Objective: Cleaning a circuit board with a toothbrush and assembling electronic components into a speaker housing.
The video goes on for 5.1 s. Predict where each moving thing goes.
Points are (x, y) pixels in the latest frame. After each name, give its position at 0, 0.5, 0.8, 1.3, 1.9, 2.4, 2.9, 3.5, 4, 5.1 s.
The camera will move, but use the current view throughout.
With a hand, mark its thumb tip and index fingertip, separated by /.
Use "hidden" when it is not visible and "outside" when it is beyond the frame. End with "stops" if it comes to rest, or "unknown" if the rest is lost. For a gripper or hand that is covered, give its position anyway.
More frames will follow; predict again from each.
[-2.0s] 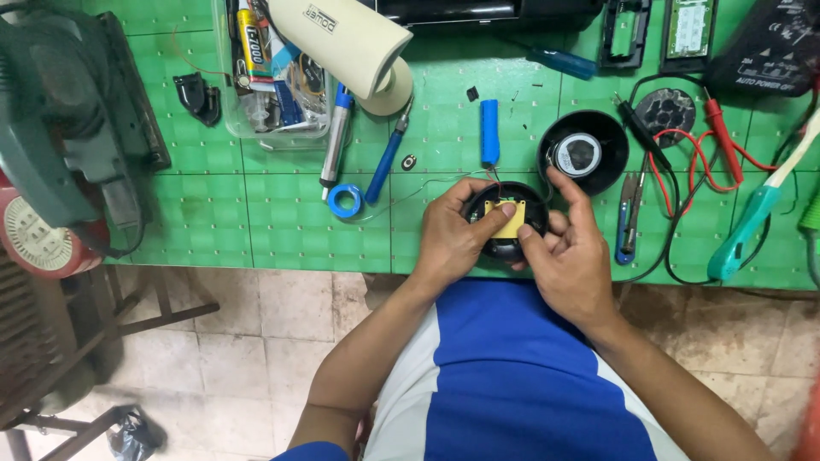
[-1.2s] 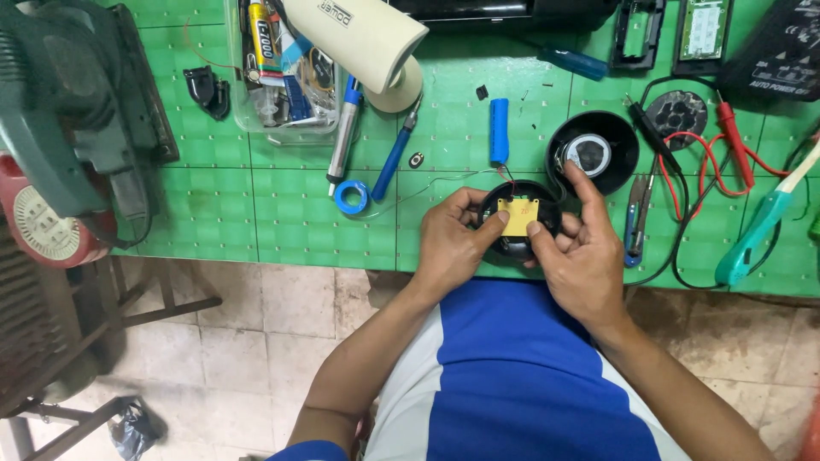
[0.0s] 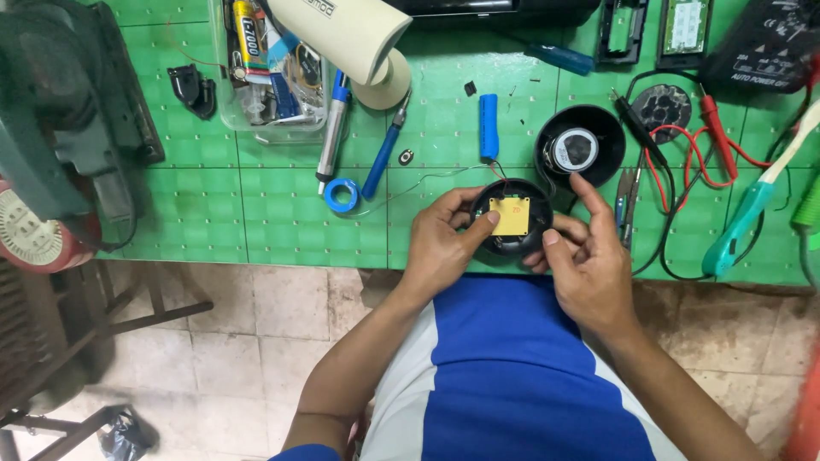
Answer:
blue cylindrical battery: (488, 125) (488, 125) (488, 125) (486, 121) (524, 122) (551, 185) (557, 213) (555, 220) (571, 209) (585, 199)
right hand: (555, 233)/(581, 177) (601, 188)/(610, 163) (505, 115)/(530, 89) (472, 117)/(497, 82) (518, 131)/(535, 100) (552, 205)/(581, 197) (562, 225)/(585, 235) (558, 224)/(569, 243) (572, 229)/(596, 216) (614, 212)/(590, 181)

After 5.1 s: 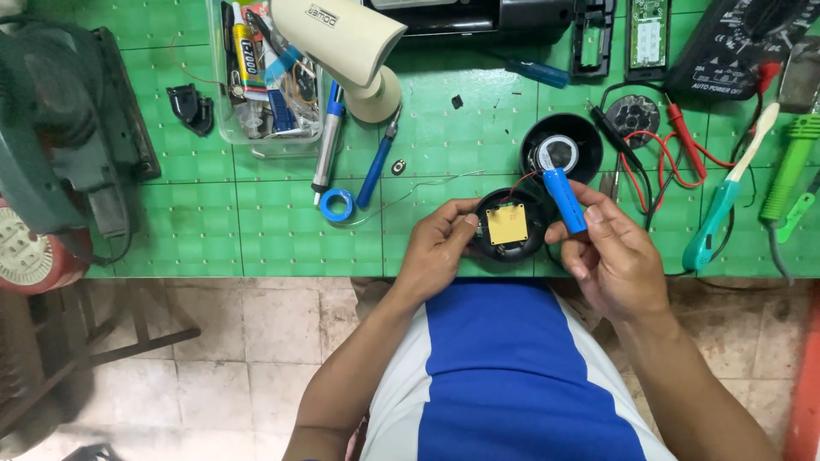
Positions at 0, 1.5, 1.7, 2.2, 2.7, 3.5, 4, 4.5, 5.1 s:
blue cylindrical battery: (565, 200) (560, 243) (540, 240) (512, 233) (504, 227) stops
left hand: (470, 218)/(483, 204) (469, 212)/(481, 200) (470, 212)/(482, 200) (470, 210)/(484, 199) (470, 210)/(482, 198) (511, 221)/(493, 201) (511, 220)/(491, 198) (512, 218)/(493, 199) (483, 224)/(485, 209)
right hand: (593, 210)/(569, 183) (573, 247)/(569, 228) (551, 247)/(543, 226) (509, 215)/(507, 210) (498, 205)/(510, 193) (556, 240)/(561, 223) (533, 236)/(520, 228) stops

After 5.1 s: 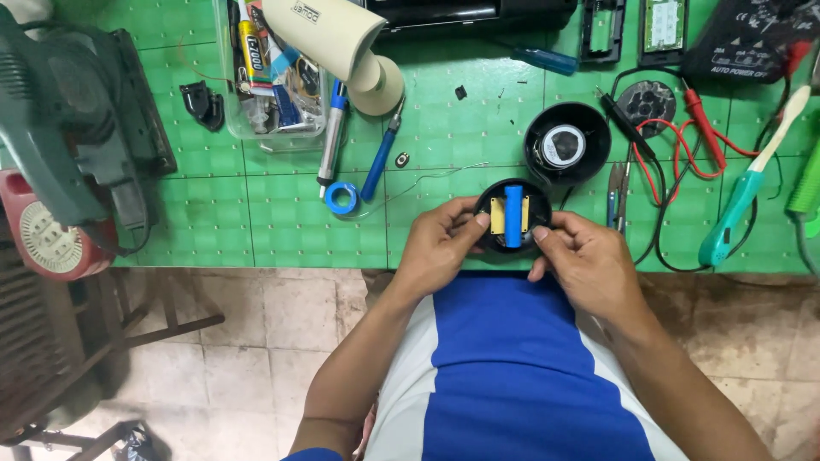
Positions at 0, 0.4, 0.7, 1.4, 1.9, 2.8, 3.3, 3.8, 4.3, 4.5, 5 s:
round black speaker base with yellow circuit board: (514, 215) (521, 215) (520, 213) (512, 213) (508, 211) (503, 198) (501, 196) (503, 197) stops
blue cylindrical battery: (514, 215) (519, 213) (523, 211) (510, 211) (508, 208) (503, 197) (500, 192) (501, 192) (503, 191) stops
dark cup-shaped housing with speaker driver: (568, 143) (568, 143) (568, 143) (568, 143) (568, 143) (570, 130) stops
left hand: (488, 217)/(491, 202) (497, 226)/(494, 204) (498, 229)/(494, 204) (480, 213)/(484, 192) (474, 209)/(478, 186) (463, 195)/(473, 177) (460, 189)/(473, 177) (461, 191)/(472, 176) (462, 191)/(473, 177) (464, 191)/(475, 175) (467, 191)/(476, 169)
right hand: (539, 231)/(527, 224) (522, 234)/(543, 238) (518, 226)/(541, 235) (576, 214)/(581, 214) (565, 202)/(617, 96) (556, 177)/(602, 85) (559, 195)/(626, 88) (530, 219)/(546, 175) (532, 207)/(530, 179) (536, 207)/(532, 184) (549, 200)/(536, 188)

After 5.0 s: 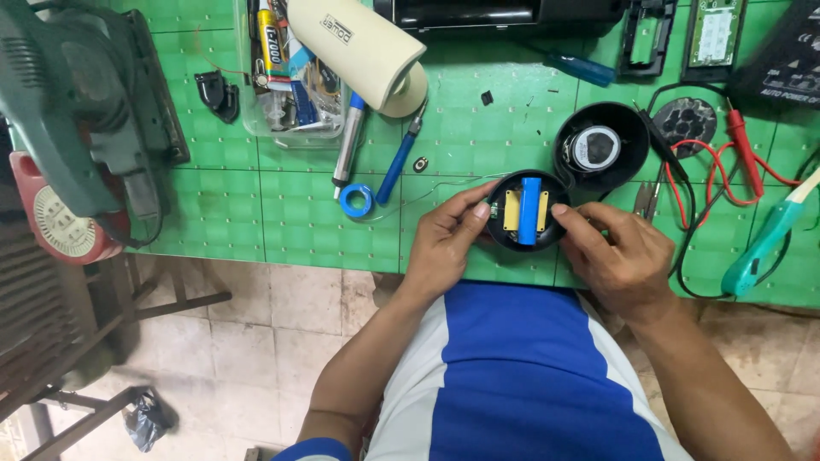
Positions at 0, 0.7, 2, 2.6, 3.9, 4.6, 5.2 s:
round black speaker base with yellow circuit board: (529, 210) (530, 213) (515, 213) (507, 213) stops
blue cylindrical battery: (529, 210) (530, 212) (514, 214) (509, 213) hidden (503, 215) (503, 215)
dark cup-shaped housing with speaker driver: (602, 146) (602, 146) (603, 161) (593, 168) (585, 163) (578, 161) (575, 150)
left hand: (486, 206)/(497, 182) (484, 208)/(496, 182) (475, 207)/(486, 184) (470, 206)/(481, 182) (587, 184)/(578, 137) (559, 179)/(573, 133) (556, 170)/(566, 125)
right hand: (571, 220)/(559, 208) (572, 222)/(559, 211) (582, 198)/(638, 125) (580, 211)/(630, 126) (576, 200)/(639, 115) (565, 206)/(634, 109) (583, 203)/(603, 154)

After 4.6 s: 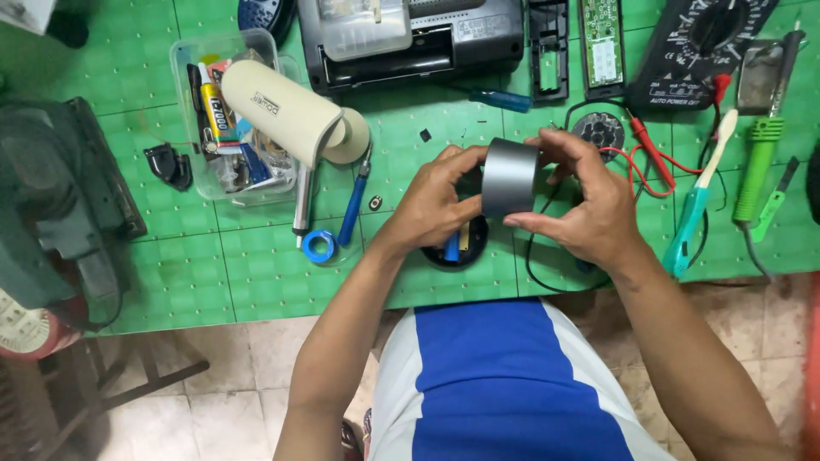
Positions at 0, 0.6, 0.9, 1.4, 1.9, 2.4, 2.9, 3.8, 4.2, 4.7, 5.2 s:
round black speaker base with yellow circuit board: (456, 242) (456, 242) (456, 242) (456, 242) (456, 242) (448, 224) (435, 226) (430, 212) (431, 205) (427, 205) (425, 210)
blue cylindrical battery: (452, 247) (452, 247) (452, 247) (452, 247) (452, 247) (447, 223) (438, 221) (434, 211) (433, 206) (430, 207) (428, 210)
dark cup-shaped housing with speaker driver: (510, 181) (503, 173) (507, 174) (512, 166) (523, 159) (528, 158) (524, 159) (522, 152) (528, 157) (528, 172) (528, 172)
left hand: (499, 198)/(503, 157) (493, 192)/(494, 151) (503, 192)/(498, 153) (504, 188)/(498, 150) (482, 272)/(433, 193) (478, 255)/(430, 182) (472, 255)/(387, 172) (466, 242)/(383, 182) (471, 243)/(389, 180) (465, 250)/(391, 183) (465, 249)/(391, 176)
right hand: (508, 221)/(547, 130) (521, 217)/(528, 172) (515, 198)/(537, 138) (525, 183)/(543, 128) (550, 160)/(555, 119) (559, 158)/(550, 127) (552, 159)/(547, 141) (552, 156)/(556, 131) (562, 170)/(562, 128) (557, 132)/(566, 120) (487, 124)/(500, 124)

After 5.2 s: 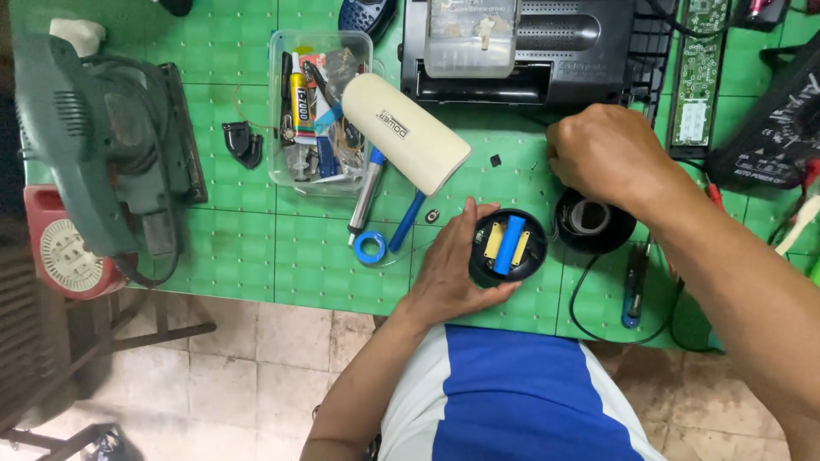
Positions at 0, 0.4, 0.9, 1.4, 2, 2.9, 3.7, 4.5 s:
round black speaker base with yellow circuit board: (509, 245) (512, 246) (531, 238) (543, 251) (553, 252) (543, 247) (546, 237) (573, 238)
blue cylindrical battery: (509, 245) (514, 249) (543, 237) (561, 253) (574, 257) (558, 256) (563, 239) (602, 240)
dark cup-shaped housing with speaker driver: (594, 220) (594, 220) (593, 216) (604, 220) (611, 220) stops
left hand: (520, 281)/(470, 200) (519, 276)/(466, 203) (519, 277)/(470, 207) (522, 280)/(469, 215) (531, 284)/(465, 211) (530, 276)/(462, 186) (531, 274)/(466, 178) (530, 272)/(469, 179)
right hand: (563, 162)/(575, 164) (551, 150)/(548, 143) (634, 217)/(633, 200) (646, 220)/(639, 192) (657, 222)/(643, 205) (656, 224)/(643, 217) (640, 225)/(634, 215) (719, 272)/(715, 262)

